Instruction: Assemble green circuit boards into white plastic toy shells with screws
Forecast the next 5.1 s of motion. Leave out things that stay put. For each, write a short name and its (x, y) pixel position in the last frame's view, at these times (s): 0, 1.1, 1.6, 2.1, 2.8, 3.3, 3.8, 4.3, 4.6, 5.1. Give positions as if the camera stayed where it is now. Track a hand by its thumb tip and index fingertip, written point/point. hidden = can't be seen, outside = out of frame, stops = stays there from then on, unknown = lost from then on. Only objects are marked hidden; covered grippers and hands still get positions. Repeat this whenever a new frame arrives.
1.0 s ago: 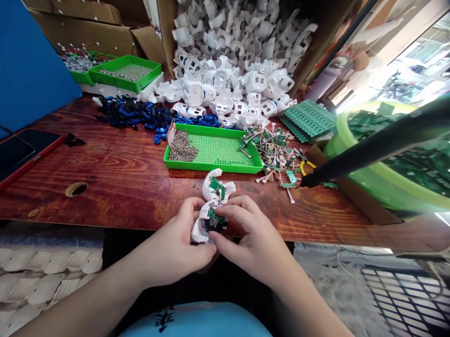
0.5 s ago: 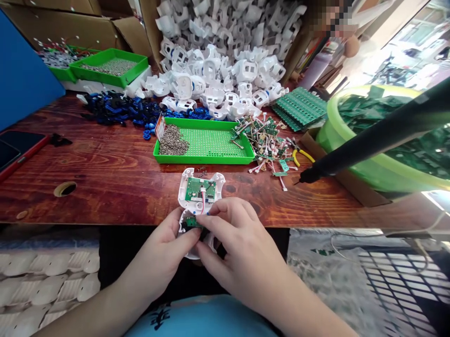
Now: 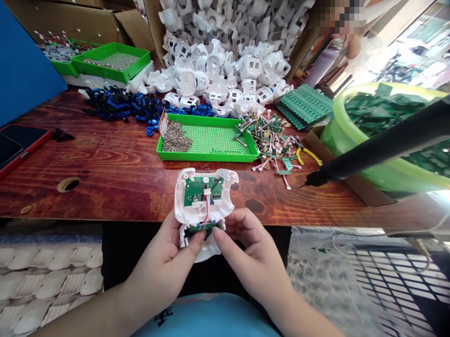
white toy shell with wired circuit boards: (204, 212) (205, 214) (200, 218) (205, 198) (209, 192) (211, 192) (209, 192) (208, 192) stops
black electric screwdriver: (387, 142) (387, 142) (387, 142) (416, 112) (269, 45) (254, 52) (258, 52) (213, 59) (228, 72) (202, 67)
left hand: (205, 225)/(204, 199) (207, 229)/(210, 206) (207, 226)/(208, 209) (212, 201)/(211, 192) (219, 188)/(219, 187) (224, 191)/(219, 190) (222, 192)/(220, 192) (221, 190)/(218, 188) (220, 189)/(217, 188) (218, 191)/(214, 187)
right hand: (217, 234)/(221, 225) (211, 234)/(219, 235) (208, 230)/(213, 231) (378, 131)/(349, 131) (253, 73)/(248, 86) (246, 75)/(242, 90) (255, 70)/(249, 82) outside/(245, 82) outside/(250, 80) (252, 7)/(237, 96)

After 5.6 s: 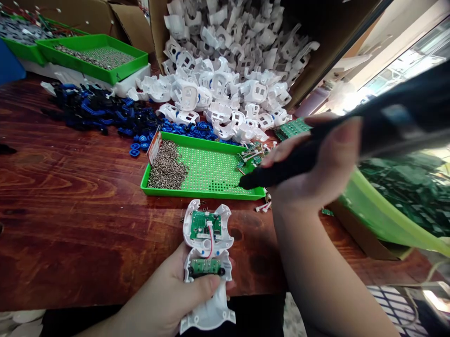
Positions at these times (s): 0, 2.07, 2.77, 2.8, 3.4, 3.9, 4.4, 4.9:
white toy shell with wired circuit boards: (207, 256) (194, 251) (199, 247) (199, 247) (200, 250) (194, 248) (191, 249) (195, 251)
black electric screwdriver: (352, 137) hidden (355, 148) (349, 141) (316, 122) hidden hidden hidden
left hand: (229, 270)/(221, 249) (218, 266)/(207, 223) (220, 262)/(213, 238) (220, 262)/(212, 239) (221, 266)/(215, 238) (215, 259)/(206, 232) (218, 262)/(202, 224) (220, 264)/(211, 236)

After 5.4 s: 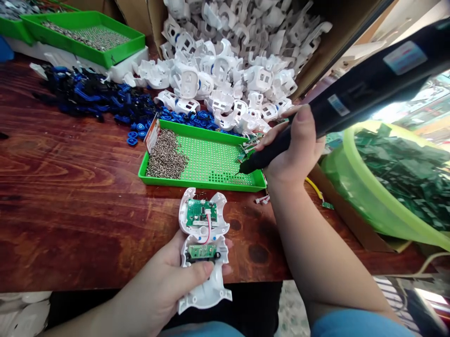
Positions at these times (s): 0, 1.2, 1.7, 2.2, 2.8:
white toy shell with wired circuit boards: (205, 242) (211, 250) (209, 252) (208, 248) (205, 247)
black electric screwdriver: (337, 105) hidden hidden (365, 132) (348, 103)
left hand: (221, 256)/(219, 234) (229, 271)/(224, 246) (227, 273)/(226, 234) (225, 267)/(221, 234) (221, 271)/(221, 239)

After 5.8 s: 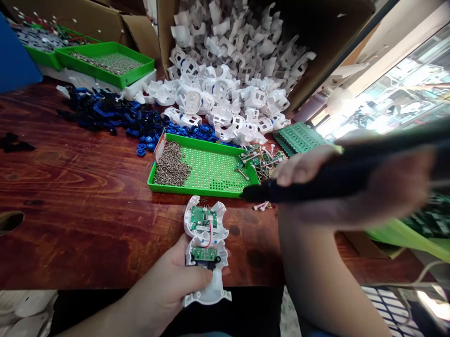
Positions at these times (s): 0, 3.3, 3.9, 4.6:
white toy shell with wired circuit boards: (207, 246) outside outside outside
left hand: (221, 273)/(222, 243) outside outside/(215, 307) outside/(230, 328)

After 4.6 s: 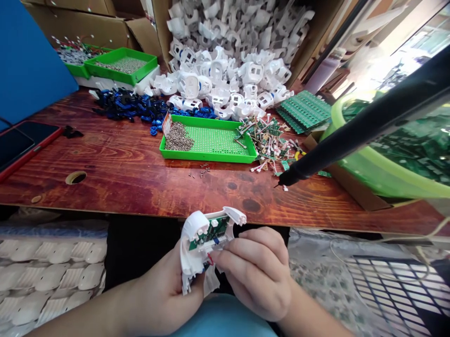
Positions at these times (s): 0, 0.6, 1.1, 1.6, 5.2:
white toy shell with wired circuit boards: (204, 247) (205, 248) (207, 258) (208, 241) hidden
left hand: (206, 269)/(222, 231) (199, 277)/(230, 256) (198, 292)/(231, 263) (206, 266)/(216, 217) unknown
right hand: (231, 261)/(214, 254) (231, 263)/(214, 254) (236, 269)/(217, 266) (240, 252)/(241, 228) unknown

